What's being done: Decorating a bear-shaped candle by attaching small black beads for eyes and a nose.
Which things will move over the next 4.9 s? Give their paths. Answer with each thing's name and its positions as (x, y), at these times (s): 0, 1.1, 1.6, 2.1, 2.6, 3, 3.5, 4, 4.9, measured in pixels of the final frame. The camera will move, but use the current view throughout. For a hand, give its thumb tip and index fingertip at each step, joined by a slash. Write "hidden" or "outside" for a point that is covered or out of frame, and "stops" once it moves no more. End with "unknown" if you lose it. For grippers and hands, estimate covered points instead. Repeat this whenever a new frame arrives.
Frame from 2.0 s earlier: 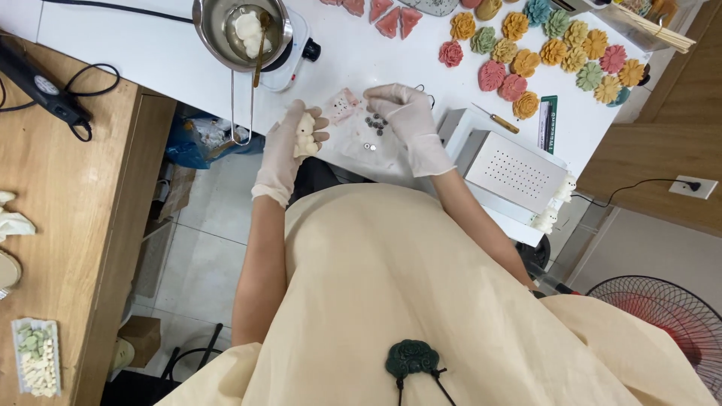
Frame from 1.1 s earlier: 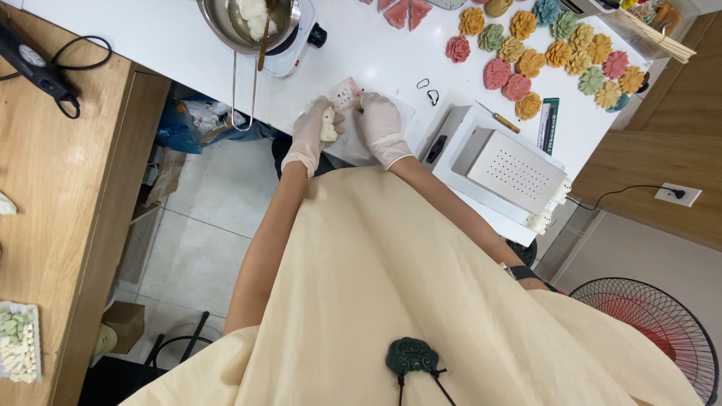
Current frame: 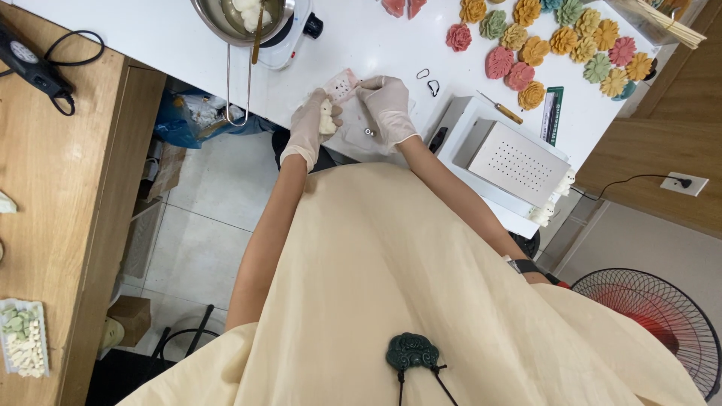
white bear-shaped candle: (327, 117) (326, 117) (327, 117) (331, 122) (380, 114) (389, 119) (392, 120) (392, 121) (386, 116)
thin toothpick-like stick: (359, 88) (359, 92) (372, 93) (388, 95) (416, 107) (418, 114) (418, 114) (416, 115) (420, 121)
left hand: (320, 90)/(332, 99) (319, 90)/(331, 100) (320, 90)/(331, 100) (322, 89)/(347, 101) (337, 62)/(401, 50) (348, 66)/(413, 53) (352, 66)/(416, 51) (353, 64)/(418, 52) (338, 72)/(402, 46)
right hand: (360, 91)/(360, 88) (362, 96)/(361, 87) (366, 94)/(369, 97) (390, 103)/(393, 95) (415, 117)/(426, 100) (415, 122)/(427, 105) (418, 122)/(429, 106) (418, 121)/(428, 113) (425, 121)/(434, 112)

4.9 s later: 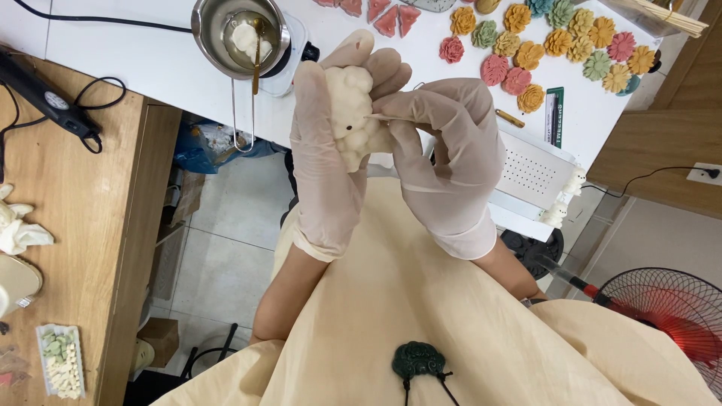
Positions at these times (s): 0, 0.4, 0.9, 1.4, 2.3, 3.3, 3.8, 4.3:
white bear-shaped candle: (353, 116) (353, 116) (355, 116) (350, 109) (287, 132) (317, 137) stops
thin toothpick-like stick: (384, 117) (383, 117) (382, 114) (381, 115) (373, 83) (336, 92) (339, 89) (333, 94)
left hand: (298, 78)/(365, 49) (296, 79)/(362, 47) (296, 80)/(360, 48) (321, 86)/(352, 52) (231, 99)/(301, 90) (293, 106)/(319, 111) stops
right hand: (390, 117)/(393, 107) (392, 118)/(396, 104) (392, 117)/(395, 109) (399, 118)/(403, 109) (379, 86)/(374, 79) (339, 86)/(340, 86) (345, 83)/(346, 83) (338, 87)/(337, 82)

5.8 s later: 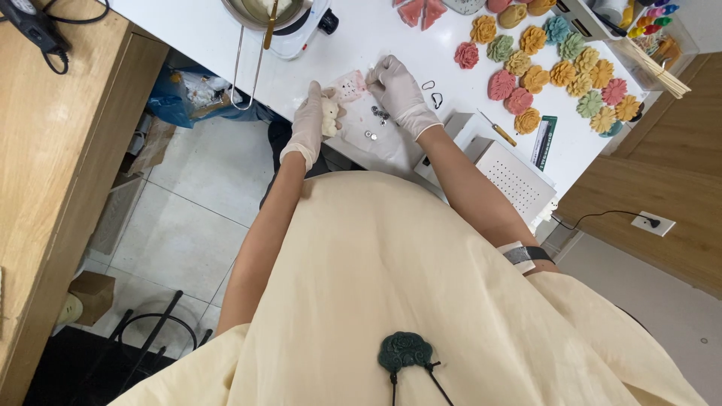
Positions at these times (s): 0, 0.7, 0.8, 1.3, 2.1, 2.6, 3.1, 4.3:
white bear-shaped candle: (329, 117) (320, 127) (321, 126) (319, 128) (324, 123) (384, 93) (516, 13) (536, 26)
thin toothpick-like stick: (368, 85) (358, 84) (358, 84) (367, 71) (362, 71) (427, 74) (558, 56) (551, 76)
left hand: (313, 82)/(336, 93) (303, 90)/(330, 100) (302, 90)/(331, 100) (302, 93)/(330, 102) (307, 90)/(337, 100) (358, 52)/(400, 47) outside (594, 47)/outside
right hand: (372, 89)/(373, 83) (358, 91)/(355, 83) (360, 90)/(359, 85) (369, 70)/(365, 74) (365, 81)/(363, 74) (429, 96)/(436, 59) (556, 77)/(598, 59) (549, 93)/(583, 82)

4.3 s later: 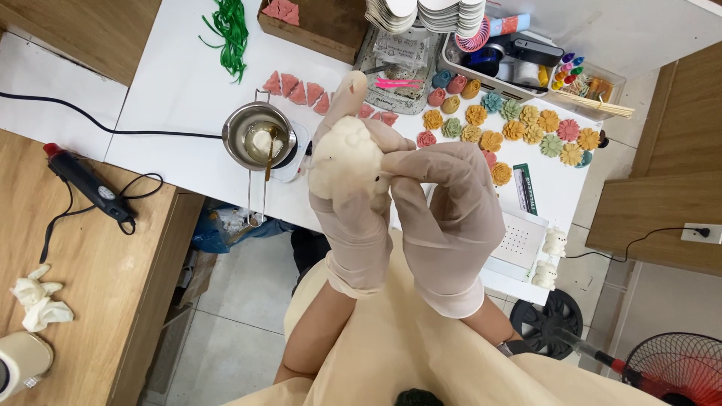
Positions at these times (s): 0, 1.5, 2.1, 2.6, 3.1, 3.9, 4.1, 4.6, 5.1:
white bear-shaped candle: (345, 160) (339, 158) (342, 157) (342, 156) (342, 157) (342, 156) (342, 156) (342, 153) (301, 192)
thin toothpick-like stick: (386, 173) (375, 176) (380, 175) (382, 178) (382, 179) (381, 180) (380, 179) (384, 179) (377, 156)
left hand: (335, 182)/(349, 93) (341, 168)/(343, 96) (327, 172)/(345, 95) (332, 178)/(355, 96) (333, 181)/(356, 98) (344, 173)/(355, 99) (337, 174)/(354, 100) (338, 171)/(355, 98) (313, 185)/(316, 156)
right hand: (395, 179)/(401, 173) (389, 180)/(393, 173) (394, 178)/(397, 174) (399, 182)/(400, 179) (401, 181)/(401, 179) (401, 182)/(407, 174) (399, 180)/(401, 175) (401, 180)/(403, 175) (386, 160)/(381, 150)

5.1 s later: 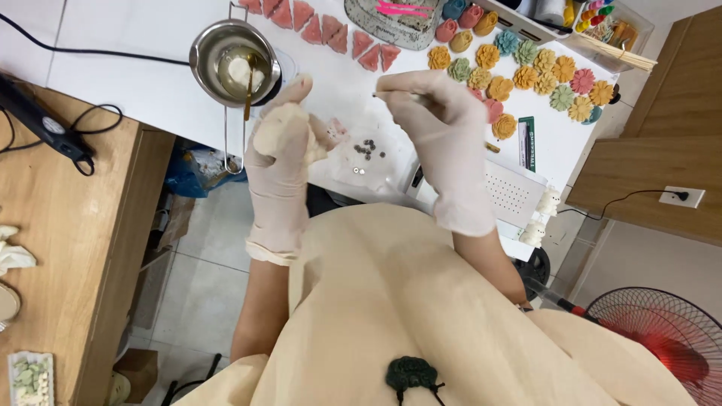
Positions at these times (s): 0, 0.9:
white bear-shaped candle: (287, 133) (327, 168)
thin toothpick-like stick: (381, 95) (337, 130)
left hand: (303, 126)/(306, 88) (333, 169)/(316, 134)
right hand: (392, 101)/(387, 88) (340, 133)/(339, 129)

